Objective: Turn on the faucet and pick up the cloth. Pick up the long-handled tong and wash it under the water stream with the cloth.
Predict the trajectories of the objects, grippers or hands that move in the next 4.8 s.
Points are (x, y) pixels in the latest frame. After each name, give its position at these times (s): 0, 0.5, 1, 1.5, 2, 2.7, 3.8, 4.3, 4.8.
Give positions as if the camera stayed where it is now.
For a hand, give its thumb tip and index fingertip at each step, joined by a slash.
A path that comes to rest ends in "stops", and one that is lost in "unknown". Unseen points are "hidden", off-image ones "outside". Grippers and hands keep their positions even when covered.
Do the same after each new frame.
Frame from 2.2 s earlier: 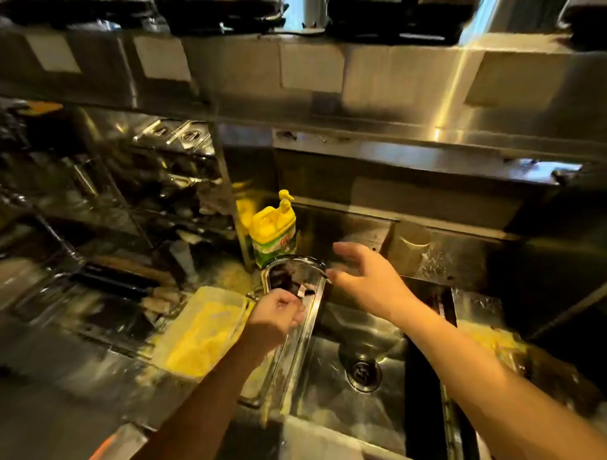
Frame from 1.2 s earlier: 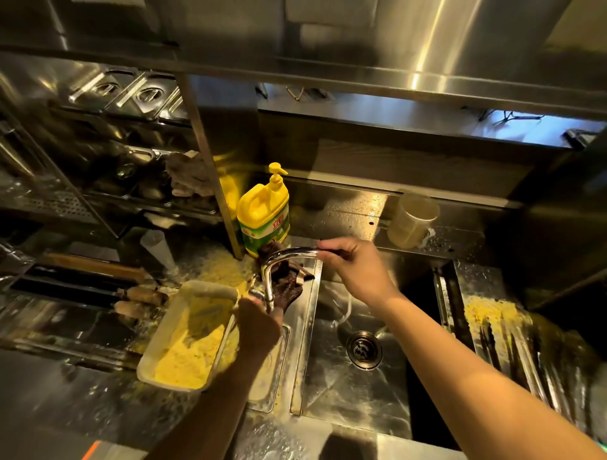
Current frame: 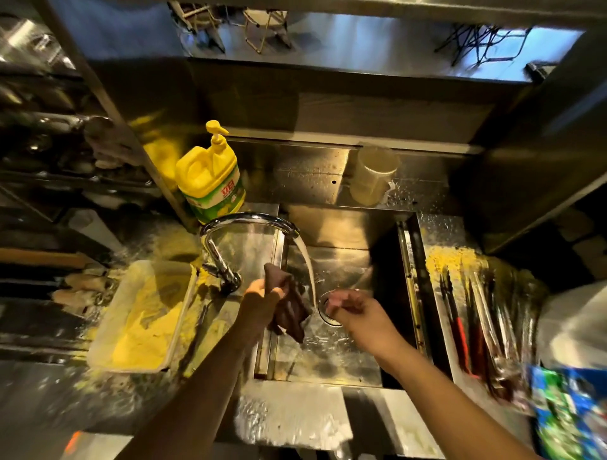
dark brown cloth: (287, 302) (369, 343) (494, 349) (500, 351) (402, 332) (328, 313) (342, 279) (326, 280) (348, 291)
clear plastic tongs: hidden hidden (519, 325) (536, 324) (532, 304) (392, 267) (360, 290) (405, 292) (377, 287)
left hand: (284, 292)/(286, 290) (355, 304)/(365, 307) (430, 321)/(447, 317) (438, 323)/(432, 313) (362, 302)/(360, 297) (304, 280)/(314, 279) (325, 249)/(322, 254) (299, 249)/(310, 254) (324, 247)/(333, 254)
right hand: (329, 310)/(326, 298) (370, 316)/(370, 309) (491, 339)/(516, 330) (535, 328)/(536, 325) (533, 325)/(539, 320) (398, 296)/(378, 299) (364, 309)/(358, 322) (414, 314)/(404, 329) (390, 329)/(385, 312)

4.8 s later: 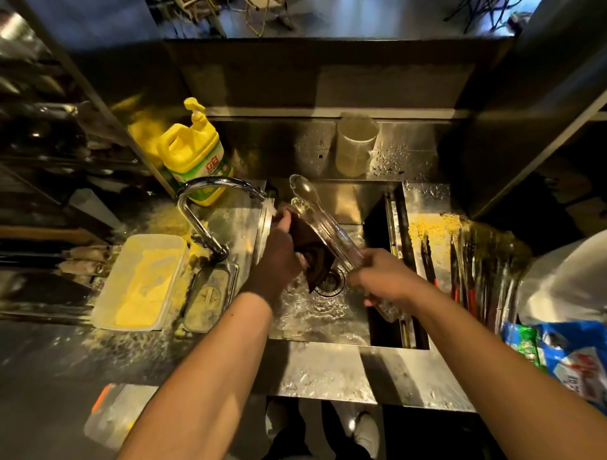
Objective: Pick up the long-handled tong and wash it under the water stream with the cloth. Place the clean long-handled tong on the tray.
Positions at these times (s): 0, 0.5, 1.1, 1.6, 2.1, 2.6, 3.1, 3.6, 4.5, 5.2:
dark brown cloth: (309, 247) (320, 235) (316, 243) (305, 276) (322, 264) (502, 329) outside outside outside outside
clear plastic tongs: (337, 242) (336, 240) (327, 246) (356, 229) (389, 248) outside hidden hidden hidden hidden
left hand: (295, 211)/(306, 219) (315, 214)/(308, 220) (304, 220)/(303, 221) (296, 247)/(299, 251) (330, 238)/(328, 236) (520, 306)/(517, 296) outside unknown
right hand: (349, 280)/(343, 264) (343, 277)/(339, 271) (336, 282)/(330, 274) (368, 267)/(383, 227) (387, 284)/(405, 270) outside/(604, 412) outside unknown

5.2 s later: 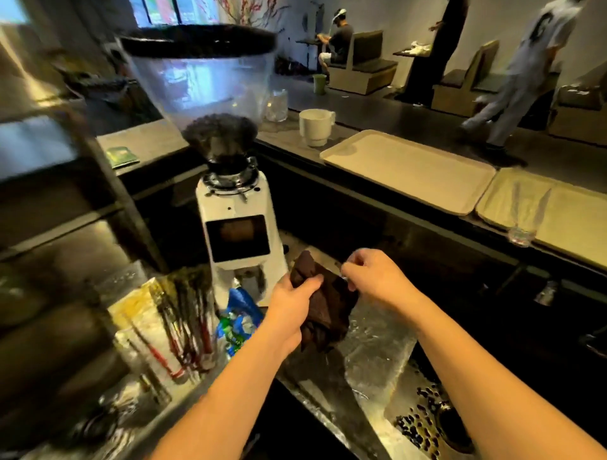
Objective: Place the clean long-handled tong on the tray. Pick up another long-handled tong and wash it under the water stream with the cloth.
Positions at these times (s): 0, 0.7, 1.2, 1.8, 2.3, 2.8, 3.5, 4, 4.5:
dark brown cloth: (325, 304) (119, 384) (147, 370) (142, 367) (12, 413) outside outside outside outside
clear plastic tongs: hidden (208, 318) (208, 318) (201, 297) (123, 332) outside outside outside (24, 389)
left hand: (323, 276)/(319, 273) (113, 357)/(114, 353) (139, 352)/(136, 350) (131, 345)/(129, 348) outside outside outside outside outside
right hand: (342, 268)/(345, 276) (170, 330)/(165, 337) (195, 329)/(202, 330) (189, 315)/(202, 308) (85, 358)/(93, 351) outside outside outside outside

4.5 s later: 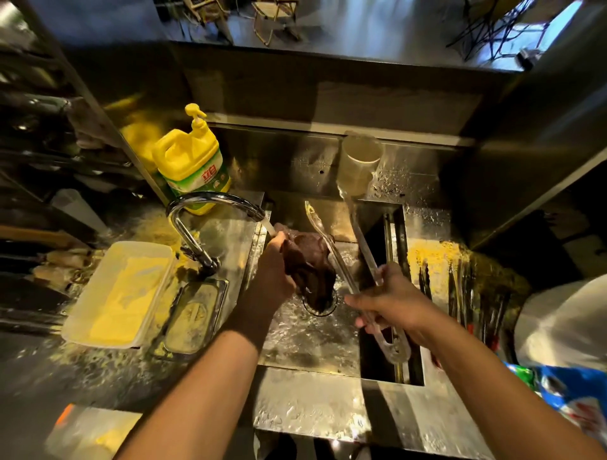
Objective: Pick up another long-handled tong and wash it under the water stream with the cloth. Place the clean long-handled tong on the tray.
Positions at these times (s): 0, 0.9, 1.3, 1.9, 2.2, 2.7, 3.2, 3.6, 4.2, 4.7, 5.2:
dark brown cloth: (309, 266) (301, 260) (319, 257) (311, 273) (354, 276) outside hidden hidden hidden outside outside
clear plastic tongs: (363, 275) (324, 273) (328, 273) (367, 263) (422, 264) outside hidden hidden hidden hidden hidden
left hand: (285, 231)/(305, 237) (300, 231)/(299, 230) (316, 243)/(317, 244) (299, 245)/(302, 249) (358, 245)/(358, 245) outside unknown
right hand: (346, 303)/(365, 277) (328, 311)/(323, 308) (330, 308)/(326, 306) (362, 282)/(361, 267) (420, 295)/(445, 255) outside unknown

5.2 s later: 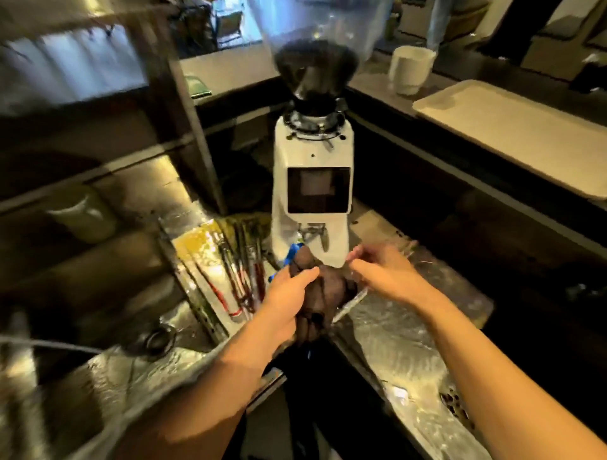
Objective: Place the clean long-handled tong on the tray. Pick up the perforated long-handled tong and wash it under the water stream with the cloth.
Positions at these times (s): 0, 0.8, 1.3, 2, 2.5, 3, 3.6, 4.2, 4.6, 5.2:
dark brown cloth: (321, 294) (186, 302) (179, 287) (10, 359) (43, 338) (57, 326) (44, 356) (43, 353) (49, 327) (66, 323)
perforated metal tongs: hidden (230, 257) (228, 238) (23, 331) outside (3, 346) (27, 324) (15, 329) (3, 333) (2, 346)
left hand: (317, 271)/(320, 270) (180, 280)/(187, 288) (167, 268)/(169, 267) outside/(14, 326) (16, 336)/(26, 325) (35, 329)/(47, 321) outside/(31, 335) (5, 330)/(31, 324) (36, 314)/(41, 311) (43, 329)/(44, 320)
right hand: (352, 266)/(350, 267) (216, 283)/(237, 270) (223, 251)/(236, 249) (37, 348)/(33, 356) (11, 361)/(15, 369) (20, 361)/(19, 368) (23, 341)/(36, 333) (41, 358)/(39, 351) (38, 356)/(35, 353) (37, 365)/(29, 366)

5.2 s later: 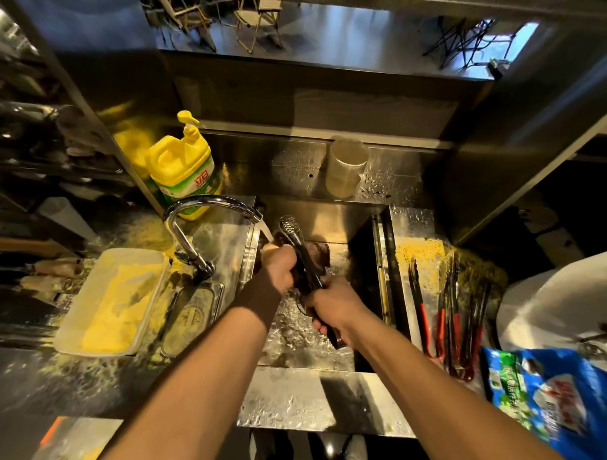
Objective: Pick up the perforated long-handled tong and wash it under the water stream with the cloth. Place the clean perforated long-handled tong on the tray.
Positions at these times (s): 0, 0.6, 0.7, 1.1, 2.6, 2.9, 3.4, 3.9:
dark brown cloth: (309, 261) (296, 286) (302, 293) (358, 303) outside outside outside outside
perforated metal tongs: (311, 275) (356, 291) (356, 277) (417, 292) hidden hidden hidden hidden
left hand: (297, 257)/(296, 247) (291, 266)/(292, 270) (299, 273)/(295, 274) (364, 285)/(359, 279) unknown
right hand: (311, 301)/(305, 296) (350, 299)/(342, 300) (360, 302)/(359, 286) (411, 324)/(427, 290) unknown

